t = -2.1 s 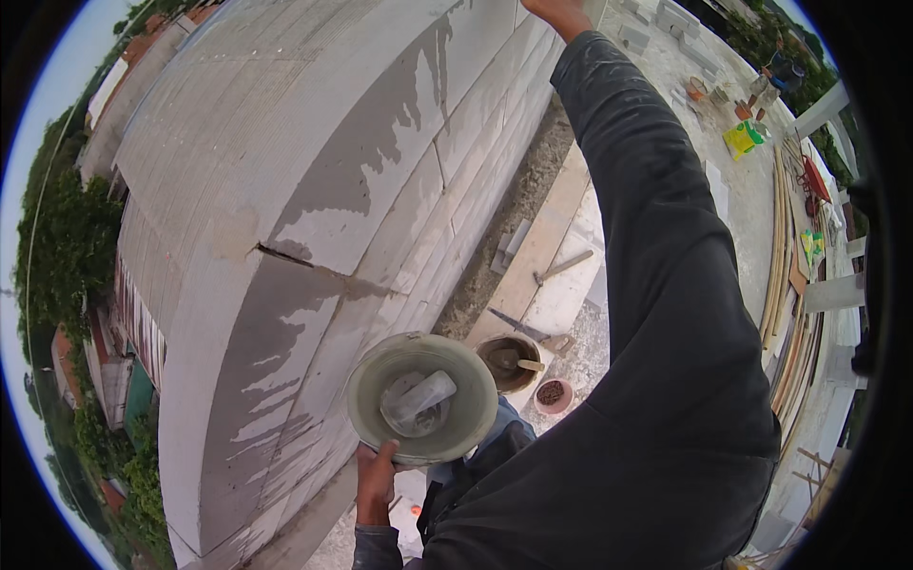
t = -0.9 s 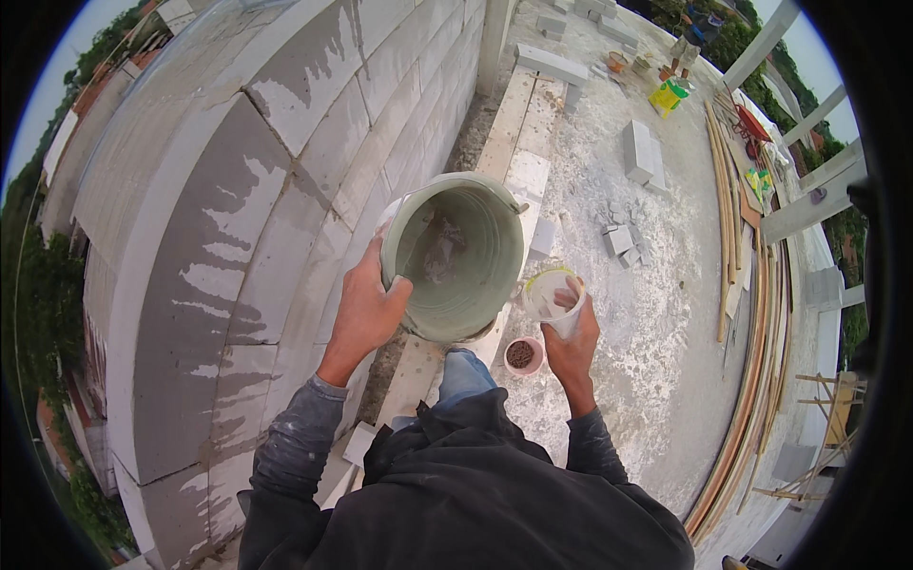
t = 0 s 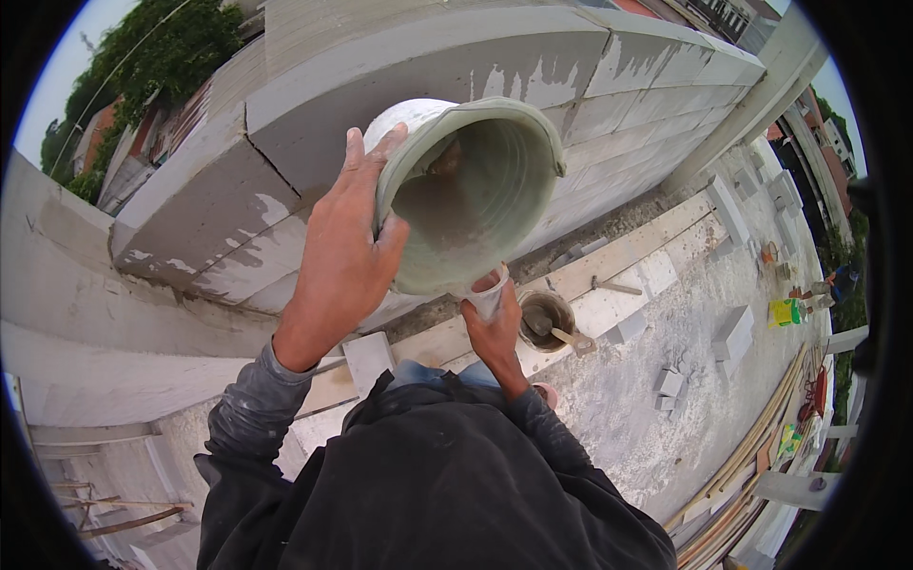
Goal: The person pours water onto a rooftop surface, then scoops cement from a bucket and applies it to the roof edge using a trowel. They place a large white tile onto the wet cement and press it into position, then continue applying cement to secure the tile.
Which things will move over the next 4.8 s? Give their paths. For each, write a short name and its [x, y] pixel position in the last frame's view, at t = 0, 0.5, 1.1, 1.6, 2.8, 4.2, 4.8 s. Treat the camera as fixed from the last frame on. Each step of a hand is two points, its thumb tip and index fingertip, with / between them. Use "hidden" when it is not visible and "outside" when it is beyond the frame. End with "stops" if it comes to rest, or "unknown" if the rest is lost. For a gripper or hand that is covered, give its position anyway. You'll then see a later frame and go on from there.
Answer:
green plastic water bucket: [464, 192] [411, 195] [379, 261] [369, 354] [473, 292] [565, 274] [568, 269]
clear plastic cup: [484, 291] [456, 288] [489, 263] [532, 200] [715, 50] [726, 48] [741, 55]
left hand: [387, 221]/[390, 131] [345, 245]/[345, 148] [322, 324]/[312, 307] [354, 392]/[338, 381] [553, 282]/[540, 278] [583, 249]/[574, 252] [583, 261]/[575, 266]
right hand: [467, 300]/[488, 266] [438, 297]/[454, 262] [474, 284]/[486, 242] [525, 218]/[540, 186] [719, 62]/[721, 43] [732, 57]/[729, 40] [746, 63]/[745, 49]

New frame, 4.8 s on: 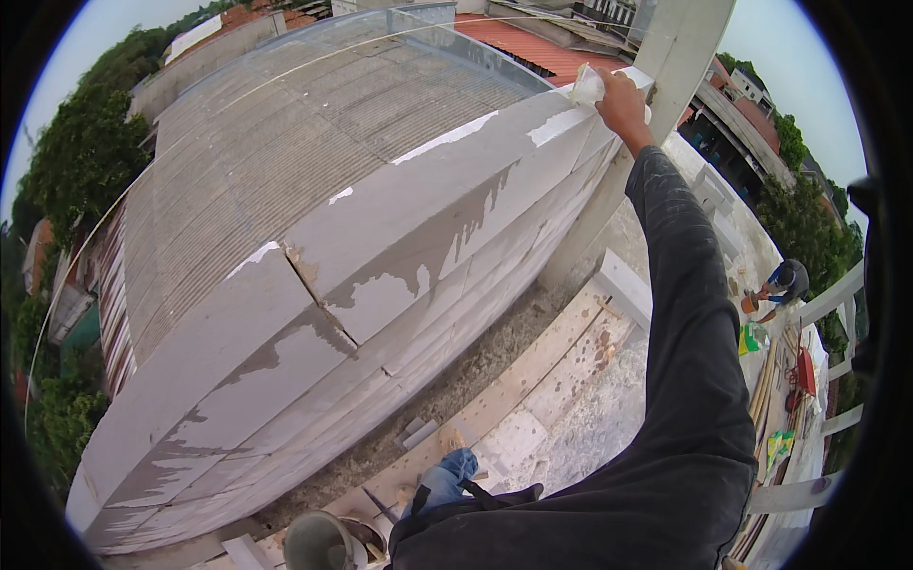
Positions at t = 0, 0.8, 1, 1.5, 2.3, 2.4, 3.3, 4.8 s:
green plastic water bucket: [317, 543] [318, 544] [319, 551] [330, 554] [389, 452] [399, 444] [565, 476] [550, 419]
clear plastic cup: [589, 87] [494, 113] [417, 154] [515, 121] [447, 403] [425, 421] [549, 477] hidden
left hand: [337, 528]/[333, 531] [344, 552]/[342, 557] [350, 564]/[346, 569] [347, 551]/[339, 554] [373, 490]/[358, 476] [383, 476]/[367, 458] [490, 493]/[493, 466] [388, 557]/[391, 553]
right hand: [603, 100]/[595, 69] [515, 124]/[492, 83] [439, 162]/[404, 119] [537, 129]/[510, 90] [432, 420]/[449, 384] [416, 440]/[432, 402] [537, 470]/[533, 471] [493, 481]/[498, 476]

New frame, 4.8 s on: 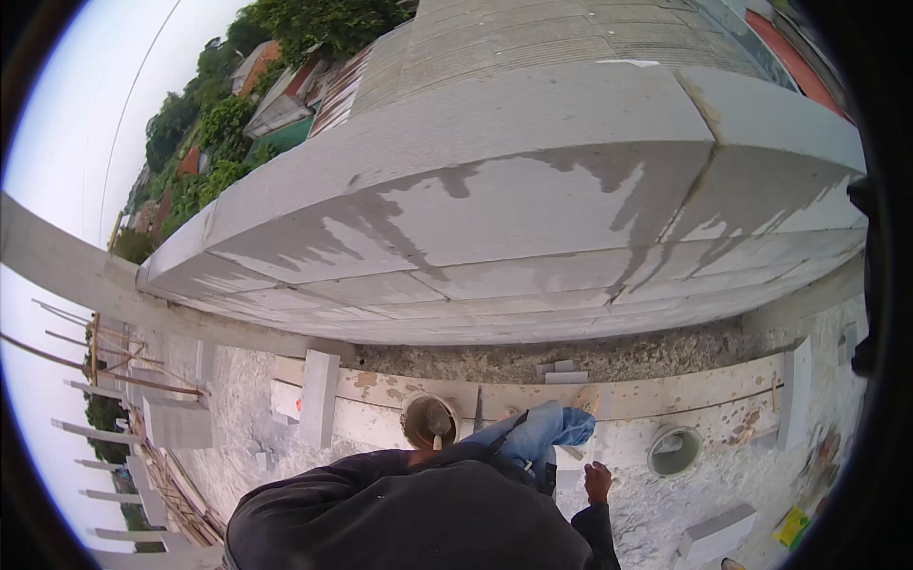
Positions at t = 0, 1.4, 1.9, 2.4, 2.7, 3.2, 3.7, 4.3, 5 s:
cement-coated mortar bucket: [429, 422] [429, 422] [445, 420] [296, 415] [204, 404] [161, 395] [147, 386] [135, 368] [164, 369]
wooden-handled trowel: [435, 432] [435, 432] [465, 439] [330, 402] [253, 410] [197, 378] [200, 374] [189, 391] [159, 346]
left hand: [446, 461]/[450, 459] [352, 424]/[351, 423] [436, 425]/[434, 424] [295, 421]/[309, 429] [212, 411]/[225, 417] [173, 387]/[185, 403] [162, 379]/[171, 394] [151, 369]/[157, 383] [171, 382]/[178, 380]
right hand: [585, 465]/[591, 465] [443, 408]/[451, 406] [469, 452]/[480, 442] [347, 409]/[339, 400] [269, 410]/[262, 407] [208, 379]/[201, 376] [211, 376]/[205, 373] [193, 394]/[202, 389] [161, 357]/[171, 346]

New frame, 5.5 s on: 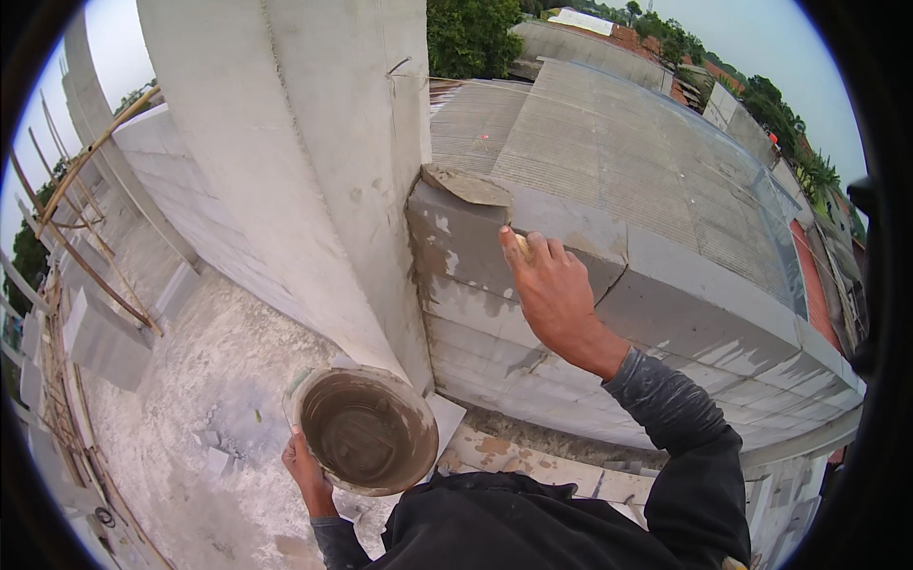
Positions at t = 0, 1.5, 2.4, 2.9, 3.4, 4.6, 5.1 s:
cement-coated mortar bucket: [365, 430] [361, 429] [365, 429] [373, 421] [373, 420] [433, 429] [447, 443]
wooden-handled trowel: [482, 197] [506, 240] [574, 252] [523, 226] [597, 260] [432, 390] [443, 437]
left hand: [292, 427]/[311, 436] [298, 420]/[314, 432] [305, 419]/[320, 432] [311, 412]/[327, 420] [314, 407]/[329, 418] [388, 396]/[374, 430] [415, 416]/[402, 446]
right hand: [527, 276]/[510, 231] [559, 330]/[540, 286] [607, 345]/[596, 302] [563, 319]/[546, 275] [616, 351]/[619, 310] [481, 427]/[459, 399] [486, 469]/[478, 455]

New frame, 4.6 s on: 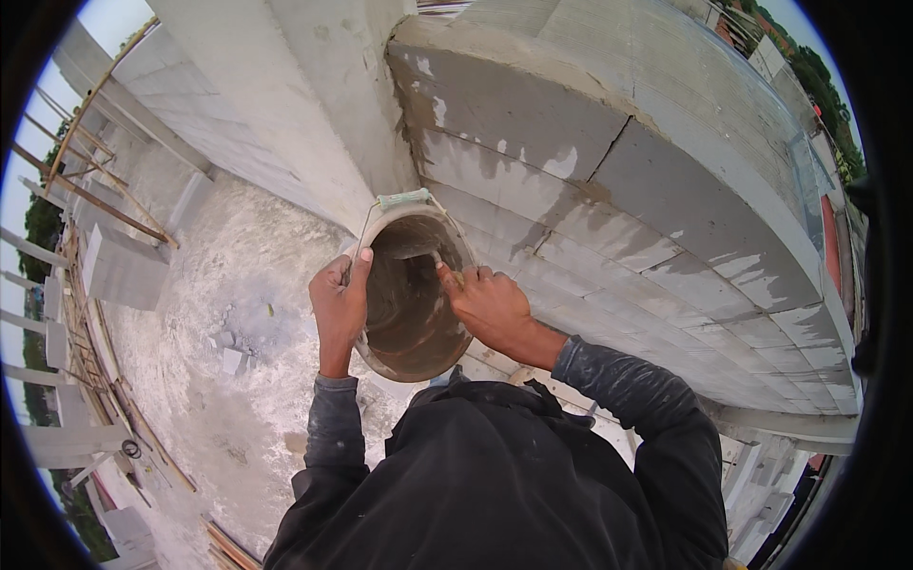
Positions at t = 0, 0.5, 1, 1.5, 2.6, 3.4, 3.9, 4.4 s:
cement-coated mortar bucket: [412, 291] [421, 303] [423, 296] [431, 293] [422, 284] [429, 286] [412, 291] [390, 286]
wooden-handled trowel: [418, 251] [428, 307] [411, 338] [603, 204] [667, 137] [759, 203] [579, 58] [581, 93]
left hand: [365, 249]/[349, 289] [386, 267]/[373, 304] [334, 279]/[348, 302] [335, 278]/[357, 276] [354, 261]/[367, 271] [359, 262]/[375, 269] [344, 278]/[354, 298] [328, 272]/[342, 287]
right hand: [469, 298]/[446, 262] [472, 349]/[465, 332] [454, 379]/[439, 352] [659, 313]/[642, 270] [703, 241]/[695, 181] [743, 297]/[770, 245] [641, 134]/[625, 92] [621, 204]/[612, 145]

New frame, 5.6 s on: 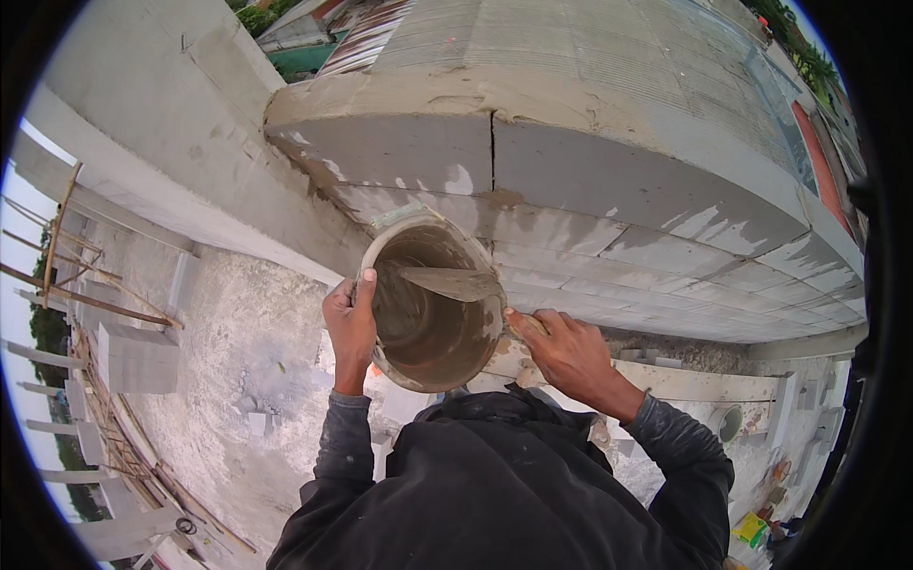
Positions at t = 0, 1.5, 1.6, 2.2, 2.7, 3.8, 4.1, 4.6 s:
cement-coated mortar bucket: [431, 304] [407, 305] [405, 305] [375, 293] [377, 308] [400, 313] [398, 311] [401, 318]
wooden-handled trowel: [461, 286] [394, 241] [398, 242] [387, 314] [399, 308] [633, 168] [694, 129] [670, 138]
left hand: [367, 269]/[358, 307] [354, 260]/[348, 291] [356, 259]/[353, 287] [290, 287]/[292, 328] [312, 321]/[306, 350] [317, 306]/[338, 308] [317, 305]/[338, 314] [328, 306]/[346, 317]
right hand: [536, 350]/[514, 311] [448, 285]/[422, 255] [449, 285]/[426, 255] [430, 353]/[417, 317] [441, 339]/[430, 313] [694, 297]/[680, 250] [721, 248]/[732, 195] [712, 265]/[719, 209]

